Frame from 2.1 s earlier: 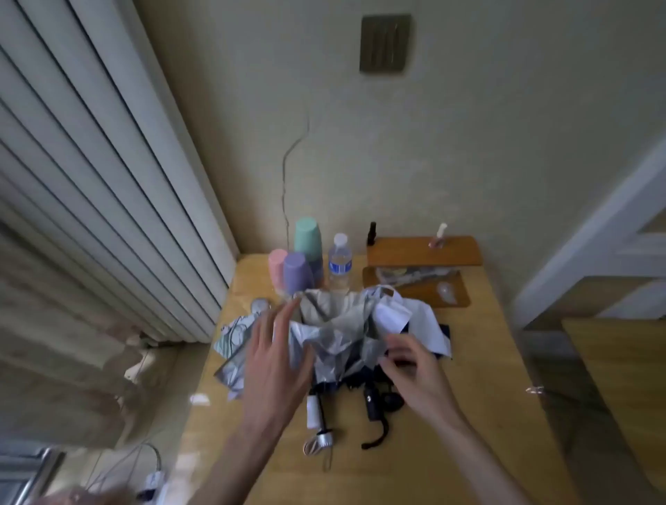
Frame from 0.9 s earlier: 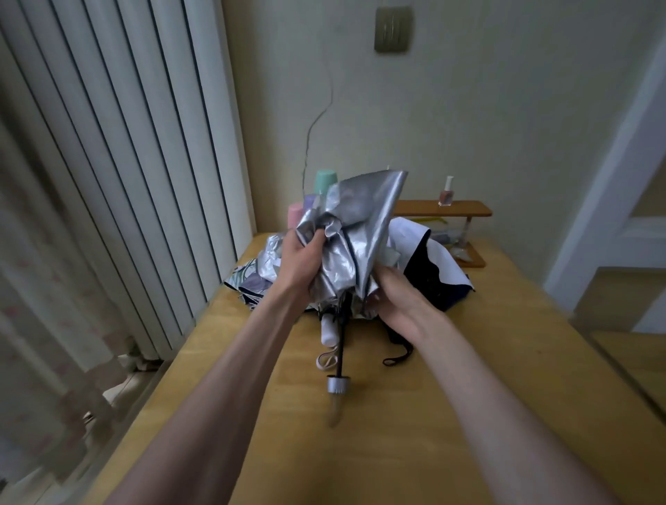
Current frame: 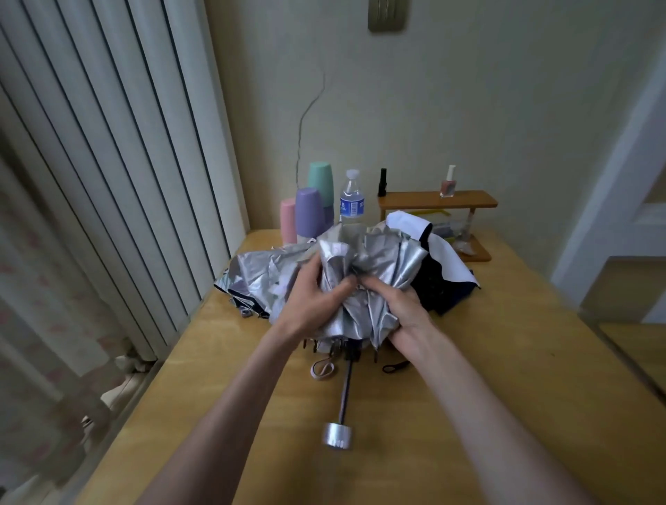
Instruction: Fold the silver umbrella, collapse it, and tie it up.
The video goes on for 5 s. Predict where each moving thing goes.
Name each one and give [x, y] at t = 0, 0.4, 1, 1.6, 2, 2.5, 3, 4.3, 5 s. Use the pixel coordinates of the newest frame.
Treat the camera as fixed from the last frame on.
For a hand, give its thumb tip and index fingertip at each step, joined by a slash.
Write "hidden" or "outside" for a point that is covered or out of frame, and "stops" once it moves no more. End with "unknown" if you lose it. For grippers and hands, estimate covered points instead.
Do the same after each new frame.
silver folding umbrella: [356, 289] [370, 262] [363, 277] [355, 268] [363, 277] [340, 285] [342, 277] [311, 272] [300, 250]
left hand: [354, 277]/[343, 255] [339, 273]/[260, 249] [380, 286]/[363, 272] [368, 272]/[361, 268] [371, 272]/[359, 271] [364, 282]/[354, 272] [348, 279]/[342, 269] [325, 277]/[326, 278] [325, 250]/[323, 257]
right hand: [356, 279]/[361, 268] [387, 247]/[378, 243] [380, 258]/[364, 252] [350, 260]/[367, 245] [363, 266]/[371, 251] [348, 288]/[350, 282] [350, 266]/[357, 257] [336, 289]/[335, 268] [328, 309]/[327, 298]

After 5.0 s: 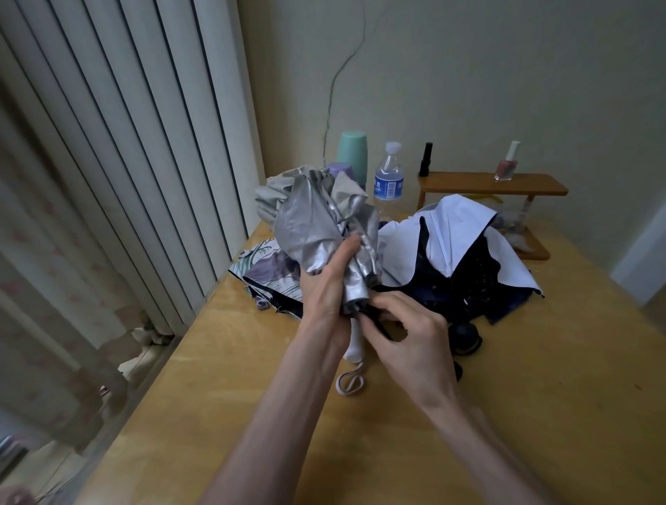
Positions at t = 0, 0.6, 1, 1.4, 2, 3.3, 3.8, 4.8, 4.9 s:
silver folding umbrella: [331, 239] [330, 243] [318, 249] [315, 246] [338, 252] [283, 240] [308, 227] [276, 225] [275, 221]
left hand: [363, 242]/[357, 248] [350, 247]/[351, 250] [329, 247]/[330, 255] [328, 243]/[326, 259] [357, 235]/[361, 250] [308, 229]/[319, 238] [336, 222]/[339, 230] [291, 217]/[300, 230] [292, 214]/[301, 227]
right hand: [362, 315]/[363, 302] [359, 321]/[363, 306] [358, 320]/[358, 313] [394, 294]/[375, 296] [413, 273]/[380, 273] [338, 300]/[352, 285] [351, 293]/[364, 286] [331, 297]/[330, 273] [331, 297]/[329, 272]

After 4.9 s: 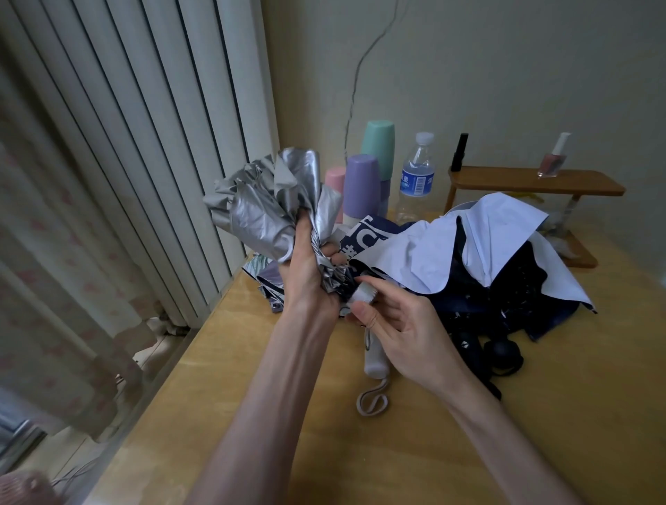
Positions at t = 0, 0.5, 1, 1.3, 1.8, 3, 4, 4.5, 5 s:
silver folding umbrella: [295, 219] [312, 222] [360, 241] [360, 240] [423, 298] [382, 320] [380, 312] [384, 313] [391, 303]
left hand: [314, 211]/[323, 226] [329, 217]/[343, 227] [388, 236]/[402, 255] [380, 236]/[401, 247] [442, 312]/[443, 320] [367, 310]/[376, 326] [413, 348]/[393, 326] [405, 366]/[400, 381] [473, 378]/[384, 292]
right hand: [356, 308]/[353, 277] [361, 307]/[361, 273] [442, 272]/[405, 274] [421, 272]/[389, 269] [439, 304]/[433, 299] [400, 322]/[421, 280] [422, 287]/[418, 272] [379, 305]/[422, 243] [386, 289]/[435, 233]

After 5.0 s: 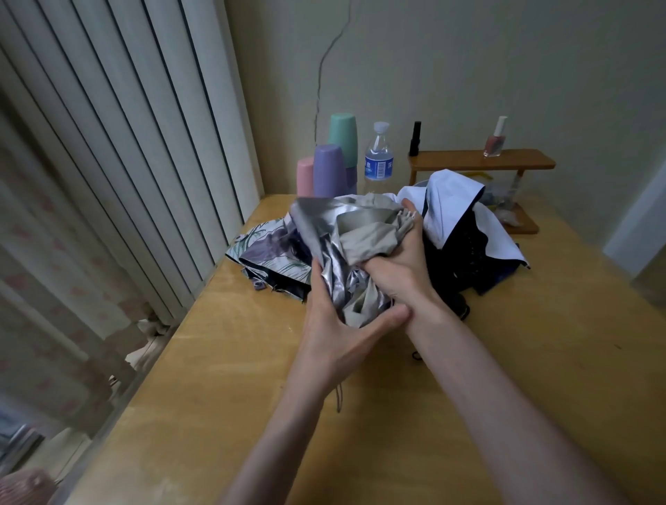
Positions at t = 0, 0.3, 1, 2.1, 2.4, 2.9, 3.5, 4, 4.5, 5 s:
silver folding umbrella: [350, 262] [349, 260] [310, 247] [299, 249] [328, 254] [361, 254] [342, 255] [354, 259] [339, 256] [291, 240]
left hand: [408, 305]/[343, 253] [375, 287]/[354, 272] [306, 259]/[319, 278] [285, 254]/[311, 273] [328, 266]/[338, 285] [365, 280]/[312, 237] [349, 282]/[349, 288] [362, 286]/[360, 318] [348, 278]/[351, 310] [295, 262]/[294, 278]
right hand: [347, 254]/[387, 205] [334, 243]/[359, 209] [381, 219]/[377, 203] [362, 221]/[388, 186] [314, 241]/[367, 190] [358, 221]/[388, 201] [329, 245]/[360, 192] [336, 239]/[378, 204] [337, 231]/[373, 190] [364, 220]/[362, 219]

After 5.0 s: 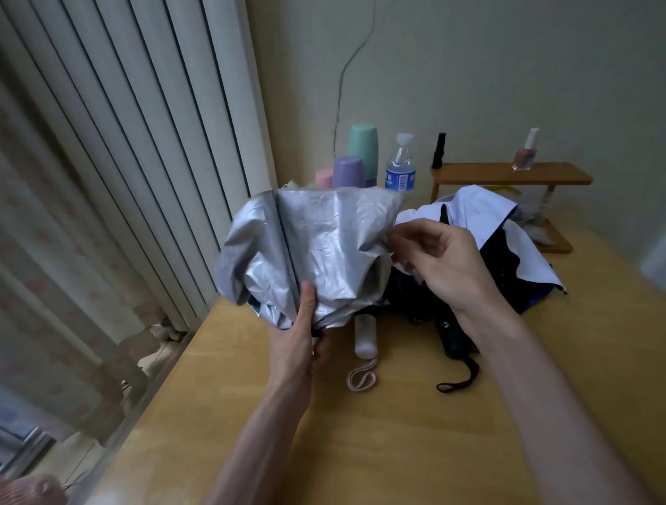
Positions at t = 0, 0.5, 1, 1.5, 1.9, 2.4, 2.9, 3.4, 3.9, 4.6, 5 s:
silver folding umbrella: [310, 258] [316, 264] [300, 256] [312, 255] [309, 251] [322, 252] [346, 276] [323, 267] [292, 252] [300, 258] [299, 253]
left hand: [314, 283]/[311, 297] [325, 289]/[312, 302] [293, 279]/[295, 297] [305, 283]/[294, 285] [307, 284]/[290, 285] [359, 313]/[324, 288] [357, 301]/[358, 331] [343, 293]/[351, 321] [294, 281]/[320, 297] [305, 290]/[315, 315] [298, 284]/[307, 309]
right hand: [389, 240]/[386, 238] [409, 228]/[398, 212] [403, 266]/[412, 249] [407, 255]/[410, 240] [408, 267]/[409, 266] [402, 212]/[395, 216] [256, 246]/[257, 237] [311, 232]/[314, 200] [361, 241]/[362, 228] [375, 250]/[378, 246] [412, 255]/[400, 245]

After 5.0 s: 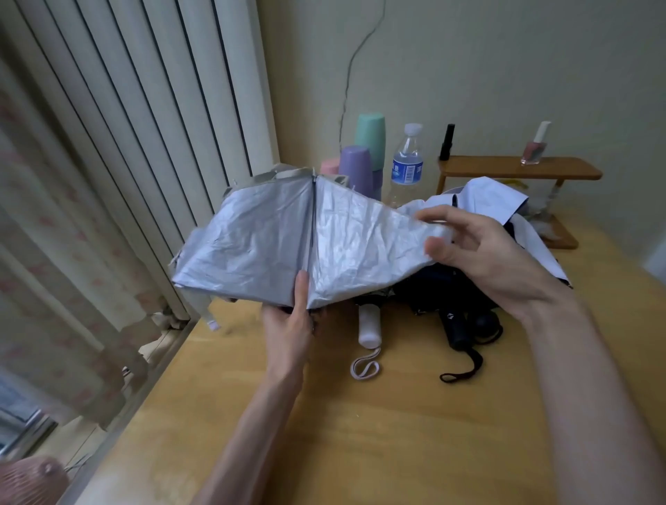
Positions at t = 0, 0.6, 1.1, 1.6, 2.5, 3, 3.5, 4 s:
silver folding umbrella: [306, 239] [314, 224] [341, 230] [392, 235] [389, 232] [375, 231] [363, 231] [356, 230]
left hand: [304, 272]/[312, 297] [309, 255]/[318, 290] [334, 259]/[337, 282] [378, 264]/[383, 289] [379, 263]/[379, 292] [362, 261]/[360, 292] [353, 262]/[350, 287] [353, 260]/[364, 285]
right hand: [421, 244]/[408, 234] [428, 233]/[408, 223] [415, 298]/[424, 278] [488, 277]/[473, 263] [496, 288]/[488, 269] [479, 290]/[477, 285] [506, 273]/[497, 263] [487, 238]/[483, 252]

